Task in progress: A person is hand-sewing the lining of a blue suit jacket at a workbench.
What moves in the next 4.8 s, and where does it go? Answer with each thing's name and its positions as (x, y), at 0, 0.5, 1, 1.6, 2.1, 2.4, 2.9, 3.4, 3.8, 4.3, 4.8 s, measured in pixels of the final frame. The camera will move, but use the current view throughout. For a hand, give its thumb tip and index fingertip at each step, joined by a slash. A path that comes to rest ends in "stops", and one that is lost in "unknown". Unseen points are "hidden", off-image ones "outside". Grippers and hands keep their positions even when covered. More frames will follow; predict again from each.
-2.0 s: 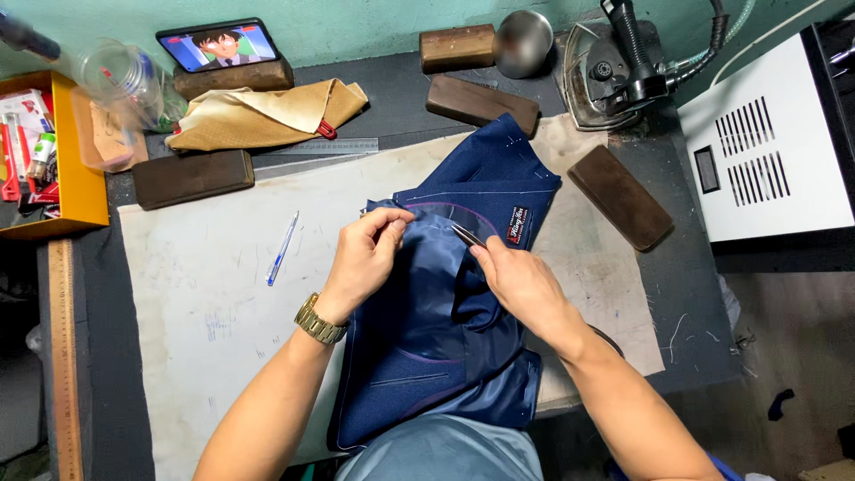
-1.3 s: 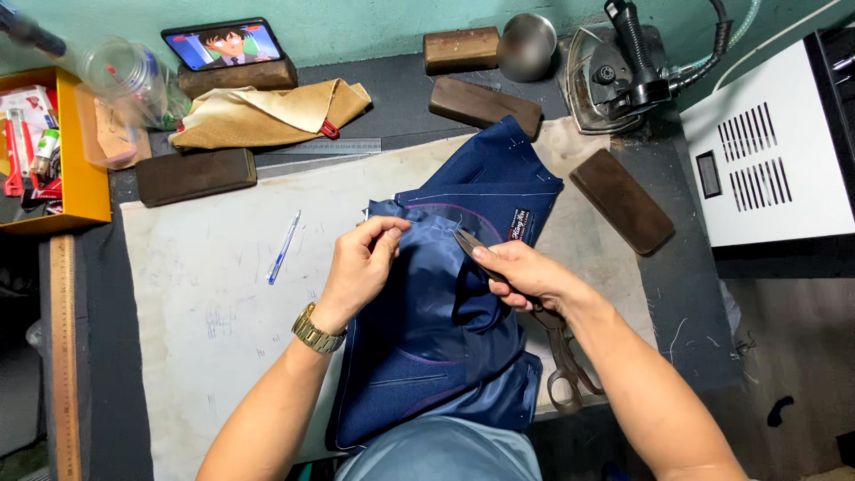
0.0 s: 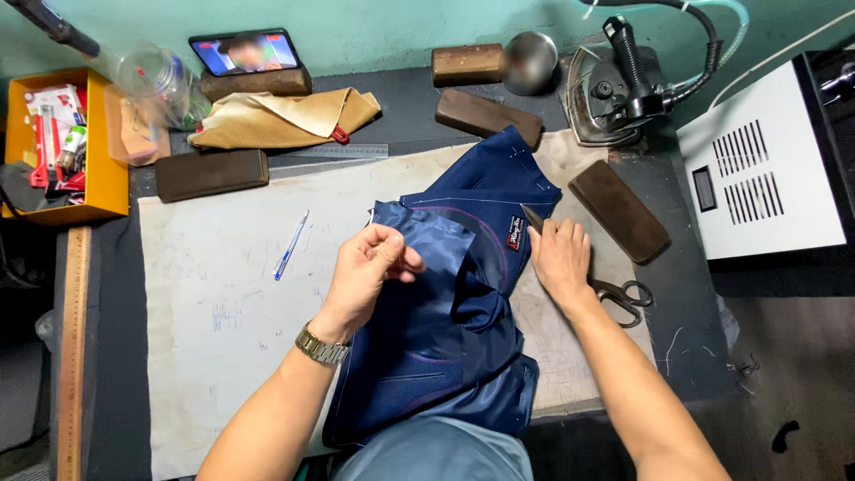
blue suit jacket: (438, 297) (438, 297) (438, 297) (438, 297) (438, 297) (438, 297) (438, 297) (438, 297) (438, 297) (451, 310) (440, 337)
left hand: (402, 236)/(405, 239) (583, 293)/(585, 300) outside unknown
right hand: (529, 228)/(550, 228) (556, 293)/(567, 266) outside unknown

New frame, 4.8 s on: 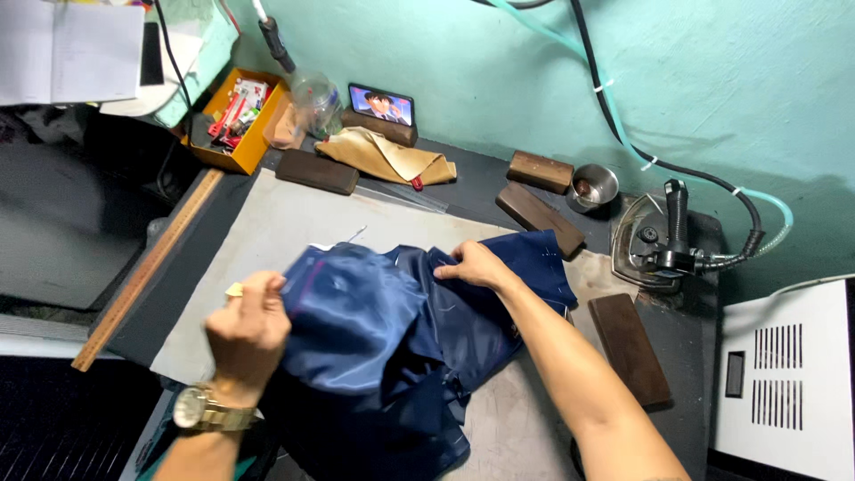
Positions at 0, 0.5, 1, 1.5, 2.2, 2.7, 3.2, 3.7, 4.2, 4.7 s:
blue suit jacket: (401, 341) (369, 221) (361, 292) (345, 294) (333, 326) (338, 311) (344, 301) stops
large tailor's scissors: (551, 363) (527, 367) stops
sewing needle with white thread: hidden (234, 24) hidden hidden hidden (303, 270) (325, 251) (323, 258) (332, 260) (316, 264)
left hand: (277, 275)/(278, 279) (234, 46)/(243, 58) (368, 289)/(372, 294) (238, 276)/(245, 274) (287, 318)/(291, 318) (308, 276)/(306, 273) (318, 251)/(318, 250) (311, 259)/(318, 261) (322, 255)/(323, 259) (311, 266)/(310, 270)
right hand: (438, 266)/(457, 254) (536, 199)/(511, 207) (468, 358)/(471, 339) (400, 359)/(424, 312) (319, 312)/(324, 287) (328, 279)/(330, 256) (337, 265)/(347, 238) (339, 262)/(343, 240) (342, 260)/(341, 242) (337, 276)/(335, 265)

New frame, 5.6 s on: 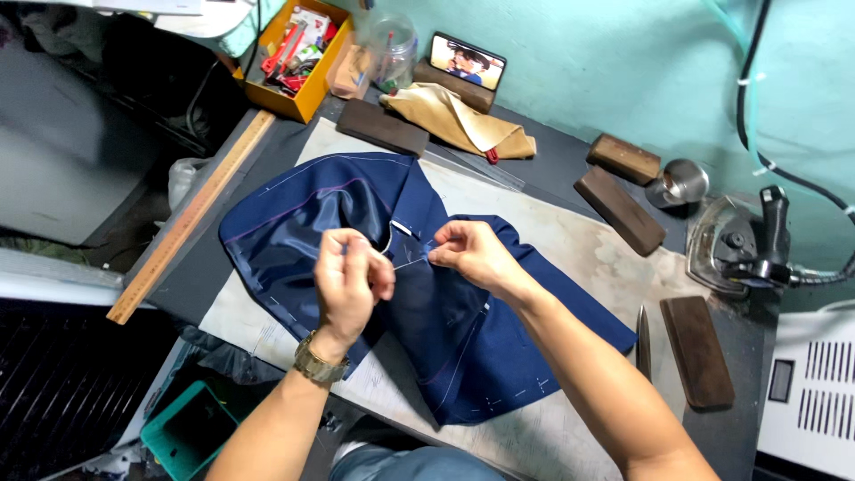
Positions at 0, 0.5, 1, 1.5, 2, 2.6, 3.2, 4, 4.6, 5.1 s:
blue suit jacket: (417, 287) (411, 285) (417, 277) (413, 271) (420, 272) (417, 271) (418, 280) (425, 279) (425, 279) (438, 277)
sewing needle with white thread: (370, 251) (368, 246) (421, 251) (432, 249) (422, 249) (423, 256) (401, 258) hidden hidden hidden
left hand: (370, 241)/(376, 247) (349, 240)/(350, 232) (410, 247)/(412, 249) (419, 249)/(425, 249) (415, 246)/(417, 252) (417, 259)/(416, 264) (399, 248)/(407, 263) (437, 255)/(440, 255) (430, 263)/(424, 269) (447, 252)/(446, 253)
right hand: (430, 258)/(433, 243) (433, 268)/(438, 249) (436, 260)/(443, 242) (433, 259)/(438, 246) (438, 262)/(443, 244) (434, 272)/(435, 257) (441, 264)/(452, 247) (448, 279)/(453, 254) (447, 282)/(456, 263) (470, 263)/(481, 253)

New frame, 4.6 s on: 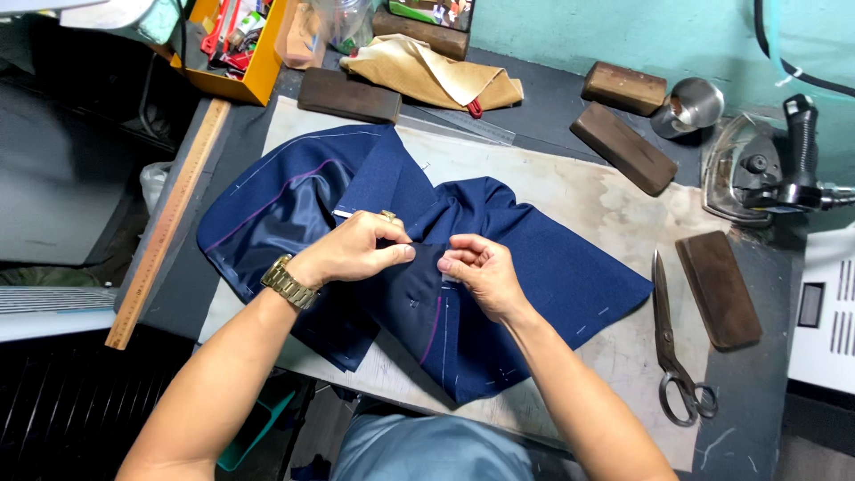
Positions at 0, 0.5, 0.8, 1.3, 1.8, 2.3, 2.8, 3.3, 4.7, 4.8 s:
sewing needle with white thread: hidden hidden hidden hidden hidden hidden (390, 230) (400, 242) (405, 243) (395, 244)
left hand: (414, 253)/(409, 260) (431, 238)/(431, 239) (443, 231)/(445, 231) (440, 234)/(437, 235) (443, 231)/(436, 233) (409, 241)/(409, 244) (385, 247)/(393, 233) (389, 241)/(386, 247) (403, 250)/(401, 258) (399, 252)/(398, 258)
right hand: (439, 265)/(447, 241) (460, 241)/(472, 227) (454, 245)/(464, 225) (443, 247)/(451, 227) (438, 256)/(453, 228) (430, 255)/(435, 221) (422, 249)/(430, 226) (421, 246)/(427, 218) (422, 263)/(420, 242) (422, 264)/(419, 244)

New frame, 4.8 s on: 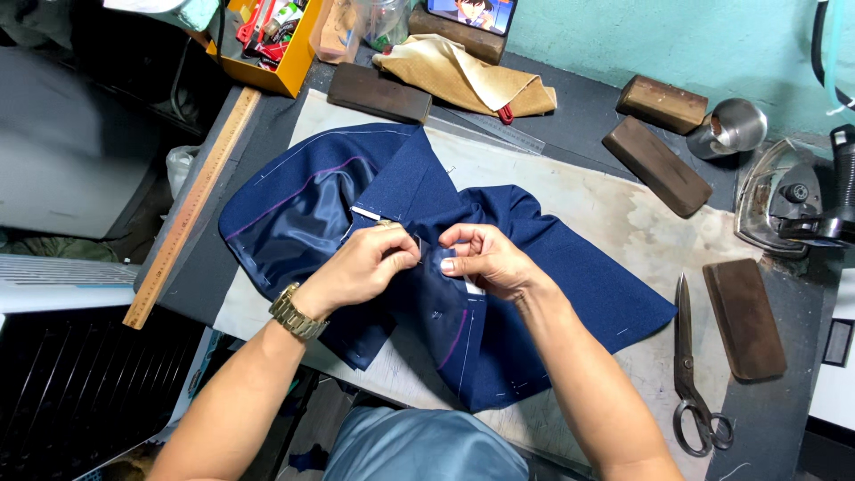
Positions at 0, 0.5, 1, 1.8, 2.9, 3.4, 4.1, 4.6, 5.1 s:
sewing needle with white thread: (421, 249) (419, 253) (418, 259) (461, 259) hidden (440, 261) (442, 262) (438, 264) (441, 250)
left hand: (425, 257)/(423, 263) (436, 268)/(441, 275) (400, 245)/(409, 252) (457, 268)/(448, 273) (432, 261)/(442, 233) (429, 261)/(432, 261) (438, 257)/(440, 260) (433, 257)/(435, 264) (433, 247)/(436, 254)
right hand: (444, 269)/(442, 247) (442, 262)/(453, 242) (454, 256)/(469, 238) (454, 284)/(473, 254) (457, 267)/(476, 252) (460, 264)/(478, 254) (460, 271)/(480, 260) (455, 271)/(477, 266) (449, 263)/(466, 250)

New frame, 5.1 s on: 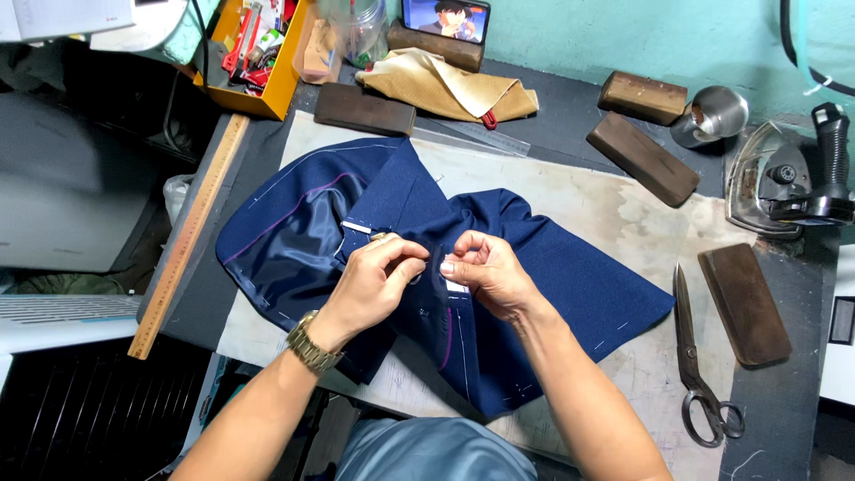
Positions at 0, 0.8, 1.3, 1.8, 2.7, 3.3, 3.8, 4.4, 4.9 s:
sewing needle with white thread: (430, 259) (441, 254) (419, 245) (439, 257) (444, 270) (446, 259) (436, 251) (424, 240) (446, 253)
left hand: (422, 257)/(425, 263) (432, 247)/(434, 254) (409, 241)/(415, 231) (432, 261)/(431, 261) (435, 263)/(439, 269) (441, 257)/(442, 253) (435, 259)/(429, 258) (427, 228)/(430, 222) (440, 254)/(441, 251)
right hand: (441, 271)/(457, 257) (438, 260)/(454, 256) (444, 259)/(454, 254) (453, 261)/(460, 261) (454, 267)/(475, 258) (439, 268)/(464, 259) (433, 268)/(455, 260) (436, 266)/(458, 258) (450, 257)/(469, 250)

